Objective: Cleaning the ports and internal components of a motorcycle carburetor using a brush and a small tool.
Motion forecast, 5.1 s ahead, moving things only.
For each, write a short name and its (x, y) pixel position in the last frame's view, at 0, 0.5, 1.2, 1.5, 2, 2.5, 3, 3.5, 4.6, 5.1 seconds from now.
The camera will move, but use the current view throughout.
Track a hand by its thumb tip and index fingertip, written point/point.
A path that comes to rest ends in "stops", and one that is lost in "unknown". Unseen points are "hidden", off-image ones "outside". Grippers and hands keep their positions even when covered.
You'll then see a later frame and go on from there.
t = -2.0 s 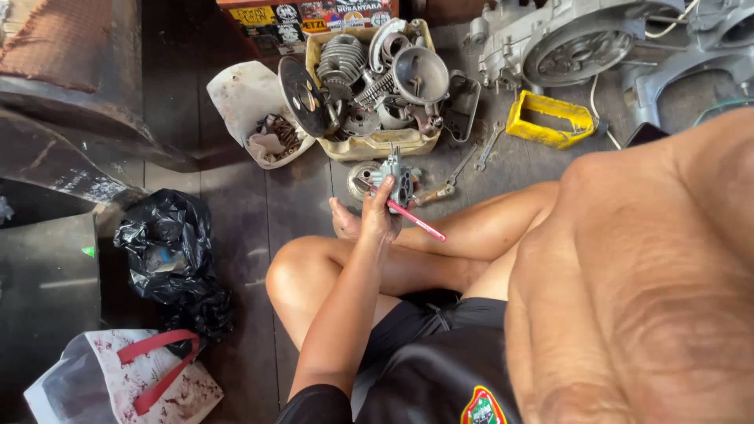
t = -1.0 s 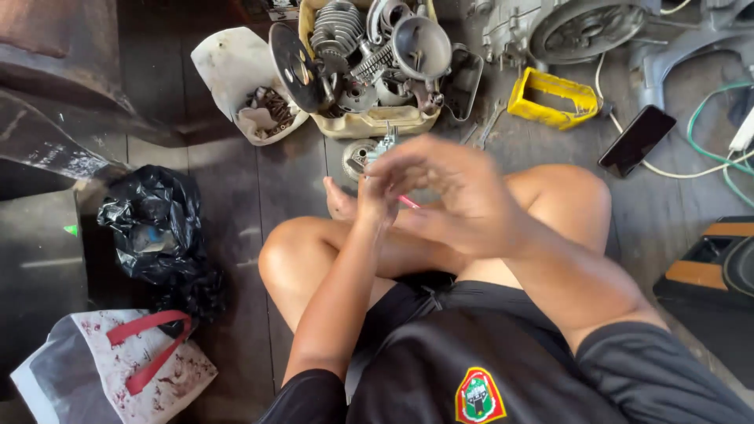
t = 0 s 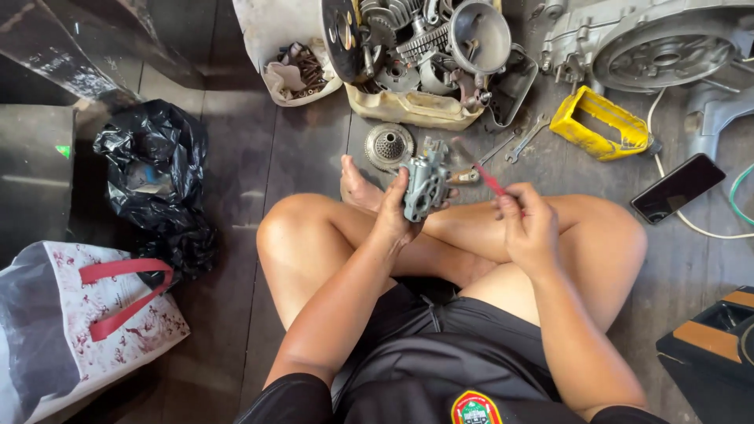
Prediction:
gray metal carburetor: (425, 185) (433, 193) (446, 324) (432, 303) (434, 255) (424, 241) (410, 206) stops
pink toothbrush: (489, 180) (472, 229) (484, 364) (461, 343) (453, 273) (436, 265) (431, 239) (431, 240) (446, 226) (444, 229)
left hand: (402, 166)/(423, 170) (404, 179)/(440, 179) (411, 307)/(455, 299) (401, 286)/(445, 280) (409, 240)/(439, 243) (402, 227)/(427, 230) (382, 192)/(419, 196) (388, 199)/(421, 201) stops
right hand: (501, 198)/(496, 202) (491, 244)/(489, 233) (503, 372)/(497, 361) (484, 350)/(477, 344) (467, 286)/(465, 279) (452, 265)/(449, 260) (451, 244)/(447, 238) (452, 245)/(448, 239) (458, 237)/(455, 232) (455, 238)/(451, 233)

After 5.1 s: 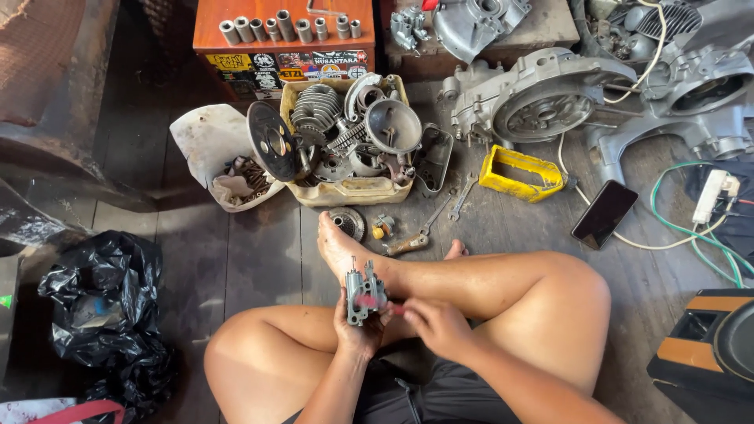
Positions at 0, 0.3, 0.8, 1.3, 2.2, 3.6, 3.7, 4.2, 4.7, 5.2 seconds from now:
pink toothbrush: (397, 309) (399, 300) (392, 289) (377, 324) (379, 319) (368, 318) (368, 317) (360, 314) stops
left hand: (339, 290)/(371, 284) (337, 292)/(371, 283) (365, 298)/(374, 282) (369, 300)/(371, 290) (377, 290)/(369, 284) (366, 292)/(362, 280) (364, 292)/(363, 284) (359, 288)/(361, 279) stops
right hand: (409, 315)/(405, 311) (410, 313)/(405, 307) (408, 306)/(400, 290) (402, 335)/(395, 313) (401, 317)/(399, 304) (585, 209)/(628, 204) (589, 210)/(636, 203) (592, 220)/(635, 203) (582, 223)/(633, 192) (589, 215)/(633, 192)

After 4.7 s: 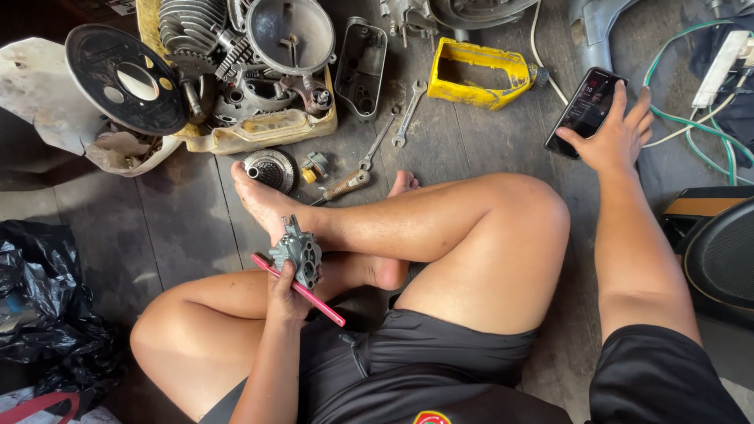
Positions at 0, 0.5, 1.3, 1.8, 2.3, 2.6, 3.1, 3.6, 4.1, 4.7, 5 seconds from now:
left hand: (289, 264)/(298, 249) (290, 266)/(299, 248) (290, 263)/(299, 248) (291, 265)/(300, 248) (290, 265)/(299, 248) (290, 265)/(298, 249) (289, 263)/(298, 249) (296, 255)/(306, 243) (295, 250)/(308, 241) (299, 253)/(309, 243) (299, 260)/(310, 250)
right hand: (558, 132)/(623, 82) (567, 121)/(623, 81) (560, 135)/(604, 107) (556, 132)/(602, 104) (556, 133)/(603, 106) (560, 131)/(611, 108) (566, 130)/(613, 107) (552, 161)/(612, 141) (554, 181)/(597, 145) (594, 119)/(610, 115) (588, 132)/(597, 141)

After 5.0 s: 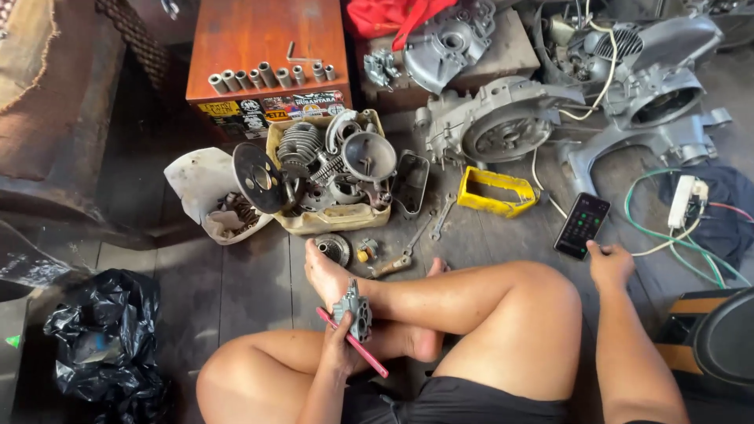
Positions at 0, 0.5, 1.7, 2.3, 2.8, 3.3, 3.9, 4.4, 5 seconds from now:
pink toothbrush: (352, 342) (352, 339) (354, 332) (351, 341) (337, 347) (335, 349) (342, 358) (345, 354) (341, 346)
left hand: (349, 316)/(356, 311) (347, 313)/(356, 308) (351, 305)/(359, 303) (348, 313)/(355, 308) (339, 313)/(342, 314) (337, 318)/(339, 317) (341, 328)/(349, 322) (343, 326)/(352, 321) (342, 321)/(355, 312)
right hand: (592, 243)/(601, 251) (571, 269)/(608, 256) (558, 276)/(590, 253) (561, 278)/(593, 258) (569, 253)/(608, 239) (570, 250)/(604, 235) (565, 247)/(603, 228) (566, 250)/(606, 232) (560, 278)/(611, 251)

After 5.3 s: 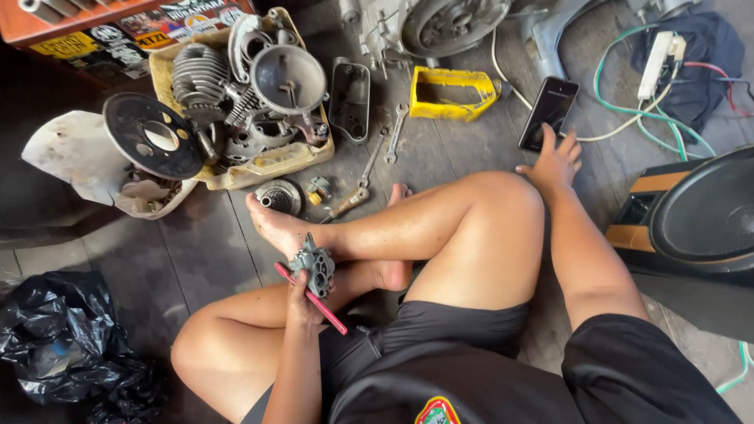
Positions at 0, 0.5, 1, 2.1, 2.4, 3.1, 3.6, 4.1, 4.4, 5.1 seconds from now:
left hand: (301, 268)/(305, 265) (301, 266)/(307, 264) (300, 265)/(305, 264) (296, 273)/(318, 257) (294, 274)/(317, 257) (296, 274)/(313, 257) (296, 275)/(314, 258) (295, 276)/(315, 257) (296, 274)/(317, 256) (294, 269)/(309, 269)
right hand: (520, 169)/(548, 125) (517, 168)/(531, 137) (516, 170)/(557, 142) stops

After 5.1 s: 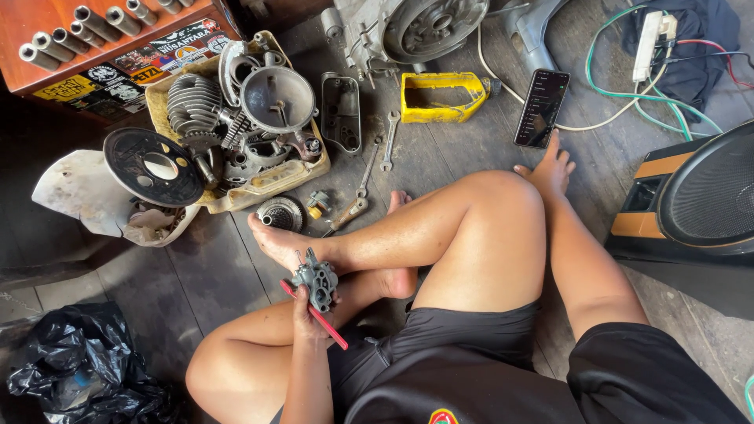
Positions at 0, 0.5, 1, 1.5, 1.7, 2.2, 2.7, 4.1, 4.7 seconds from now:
left hand: (299, 281)/(314, 280) (300, 281)/(316, 280) (299, 280)/(313, 276) (300, 281)/(315, 278) (300, 281)/(315, 280) (300, 279)/(316, 278) (301, 279)/(316, 277) (309, 284)/(323, 268) (304, 286)/(321, 269)
right hand: (519, 168)/(558, 132) (518, 167)/(543, 142) (518, 167)/(536, 142) (517, 167)/(541, 141) (518, 166)/(543, 140) (516, 170)/(546, 131) (517, 168)/(547, 129) (524, 167)/(559, 119) (521, 170)/(545, 122)

